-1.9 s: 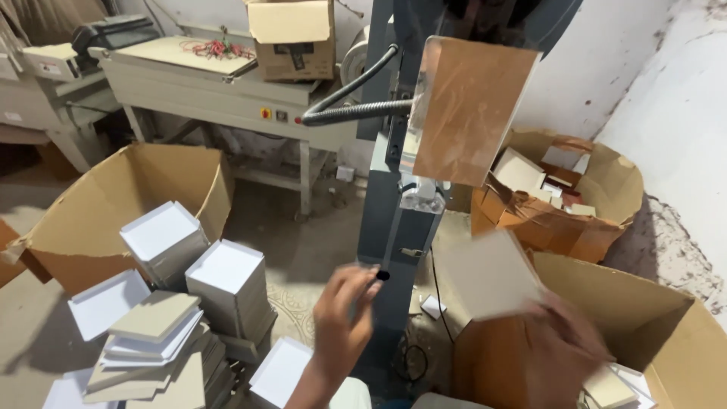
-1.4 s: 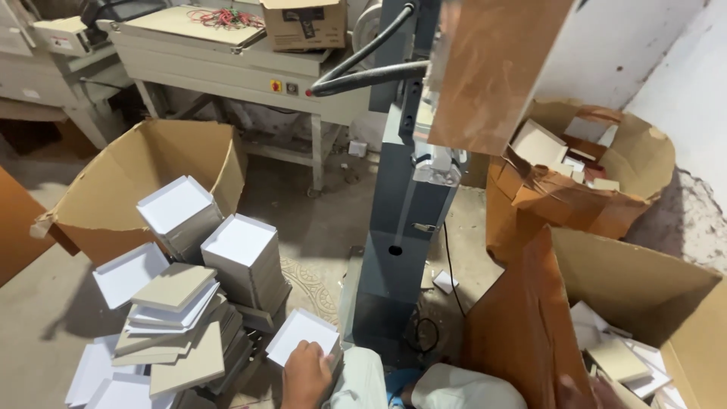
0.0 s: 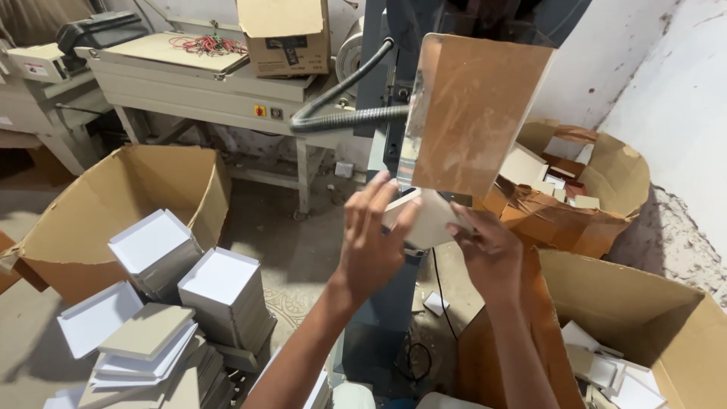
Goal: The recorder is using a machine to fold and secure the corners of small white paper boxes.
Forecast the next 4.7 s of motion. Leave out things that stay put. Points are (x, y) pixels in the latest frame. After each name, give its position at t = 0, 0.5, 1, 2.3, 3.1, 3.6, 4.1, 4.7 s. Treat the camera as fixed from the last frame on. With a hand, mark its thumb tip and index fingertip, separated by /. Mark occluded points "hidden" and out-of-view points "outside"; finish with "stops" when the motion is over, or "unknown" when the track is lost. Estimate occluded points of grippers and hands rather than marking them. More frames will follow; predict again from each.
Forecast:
small white paper box: (425, 219) (420, 228) (426, 221) (423, 228) (494, 394) outside outside hidden
small white paper box: (281, 395) (281, 395) (281, 395) (281, 395) (281, 395) (292, 389) (381, 387) (426, 223)
left hand: (398, 215)/(413, 201) (381, 217)/(395, 200) (393, 220)/(405, 205) (382, 221)/(393, 209) (434, 399)/(437, 395) outside/(316, 407) (347, 396)/(344, 389) (395, 211)/(406, 193)
right hand: (450, 236)/(452, 210) (452, 229)/(452, 209) (452, 230)/(460, 206) (458, 236)/(462, 215) (555, 397)/(569, 391) outside (462, 406)/(471, 370) (456, 230)/(458, 206)

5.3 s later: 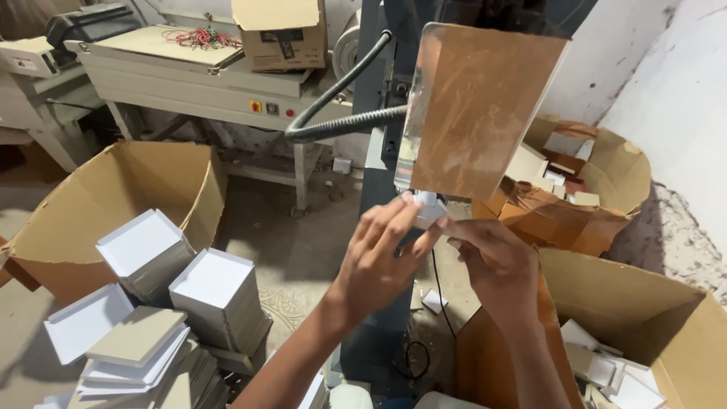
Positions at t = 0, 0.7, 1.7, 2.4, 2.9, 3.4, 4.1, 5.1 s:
small white paper box: (429, 224) (422, 226) (427, 238) (420, 224) (539, 340) hidden hidden hidden
small white paper box: (270, 394) (270, 394) (270, 394) (270, 394) (270, 394) (288, 382) (425, 231) (419, 215)
left hand: (411, 225)/(429, 210) (384, 222)/(406, 199) (416, 231)/(424, 224) (386, 216)/(395, 203) (363, 344)/(360, 338) (315, 404)/(303, 400) (392, 224)/(394, 203) (381, 203)/(393, 190)
right hand: (460, 237)/(458, 207) (452, 232)/(458, 211) (452, 246)/(458, 217) (452, 236)/(460, 214) (593, 382)/(603, 388) unknown

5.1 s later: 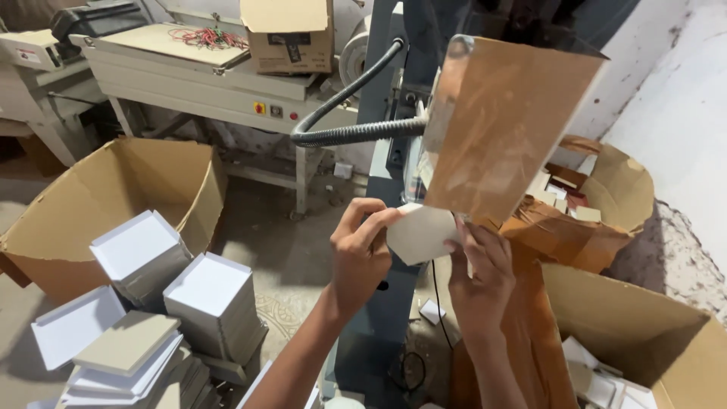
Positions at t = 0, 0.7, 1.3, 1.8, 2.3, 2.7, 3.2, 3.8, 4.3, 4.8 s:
small white paper box: (423, 233) (432, 239) (420, 234) (431, 245) (439, 234) (429, 229) (422, 230) (433, 240) outside outside
left hand: (383, 218)/(395, 206) (399, 229)/(411, 217) (373, 229)/(395, 208) (396, 234)/(405, 221) (401, 233)/(409, 220) (390, 221)/(402, 207) (392, 212)/(400, 202) (396, 225)/(397, 214) outside/(398, 324) outside
right hand: (453, 241)/(459, 219) (455, 248)/(463, 224) (452, 242)/(456, 221) (453, 251)/(471, 223) (457, 242)/(501, 211) (460, 232)/(506, 198) (457, 227)/(474, 212) (474, 259)/(482, 241) outside outside

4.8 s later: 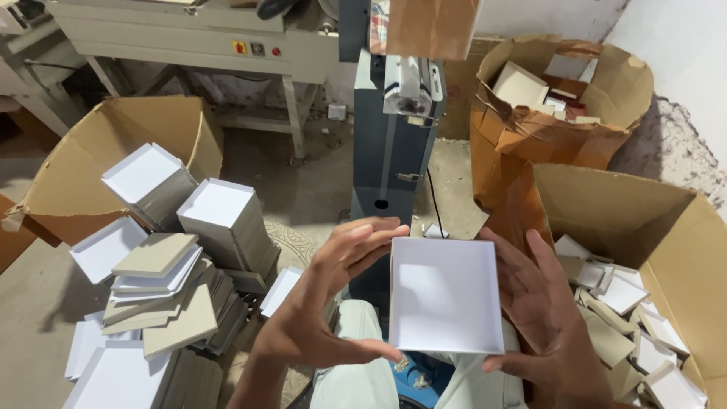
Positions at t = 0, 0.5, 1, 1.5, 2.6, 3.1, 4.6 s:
small white paper box: (445, 295) (447, 330) (446, 330) (620, 351) (620, 351) (620, 351) hidden
small white paper box: (283, 292) (283, 292) (283, 292) (291, 299) (297, 302) (299, 299) (388, 115)
left hand: (398, 366)/(368, 229) (401, 402)/(377, 271) (402, 405)/(382, 277) (317, 319)/(311, 322) (315, 321)/(311, 318) (316, 319)/(312, 317) (363, 114)/(365, 90)
right hand: (484, 366)/(531, 231) (485, 401)/(523, 274) (485, 401)/(525, 276) (616, 374)/(651, 350) (587, 384)/(603, 366) (593, 381)/(609, 369) (419, 131)/(422, 105)

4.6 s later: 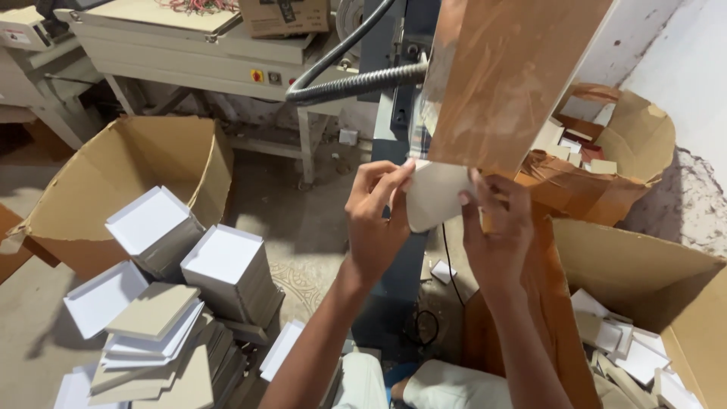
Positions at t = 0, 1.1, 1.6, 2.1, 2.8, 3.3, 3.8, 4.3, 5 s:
small white paper box: (437, 195) (436, 199) (461, 191) (440, 197) (430, 200) (465, 286) (466, 372) (485, 384) (670, 381)
left hand: (402, 183)/(409, 161) (394, 190)/(405, 169) (423, 203)/(439, 192) (403, 185)/(412, 169) (395, 192)/(403, 174) (420, 347)/(404, 209) outside/(403, 280) outside/(420, 288) (378, 387)/(363, 327)
right hand: (464, 202)/(470, 175) (467, 204)/(472, 182) (467, 203)/(481, 174) (462, 201)/(472, 175) (456, 202)/(465, 180) (475, 321)/(477, 316) outside/(549, 290) outside/(558, 317) outside/(725, 381)

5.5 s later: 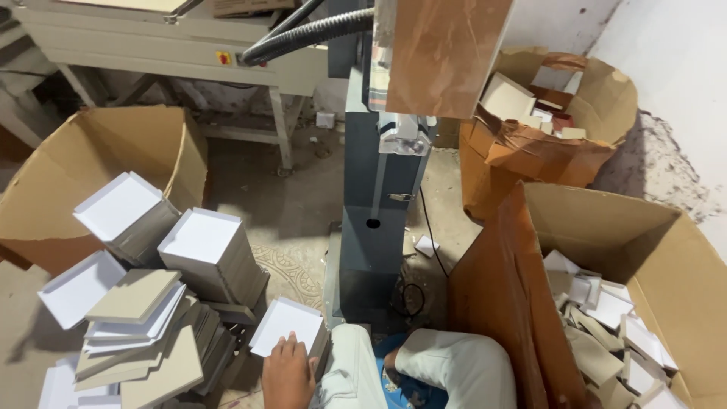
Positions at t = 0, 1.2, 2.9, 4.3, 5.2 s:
small white paper box: (286, 329) (257, 329) (282, 323) (358, 237) (354, 122)
left hand: (312, 360)/(302, 342) (302, 362)/(293, 342) (303, 347)/(298, 344) (344, 251)/(339, 243) (350, 151)/(363, 127)
right hand: (553, 385)/(578, 378) (568, 385)/(575, 378) (504, 359)/(511, 338) (410, 265)/(410, 229) (412, 163)/(416, 140)

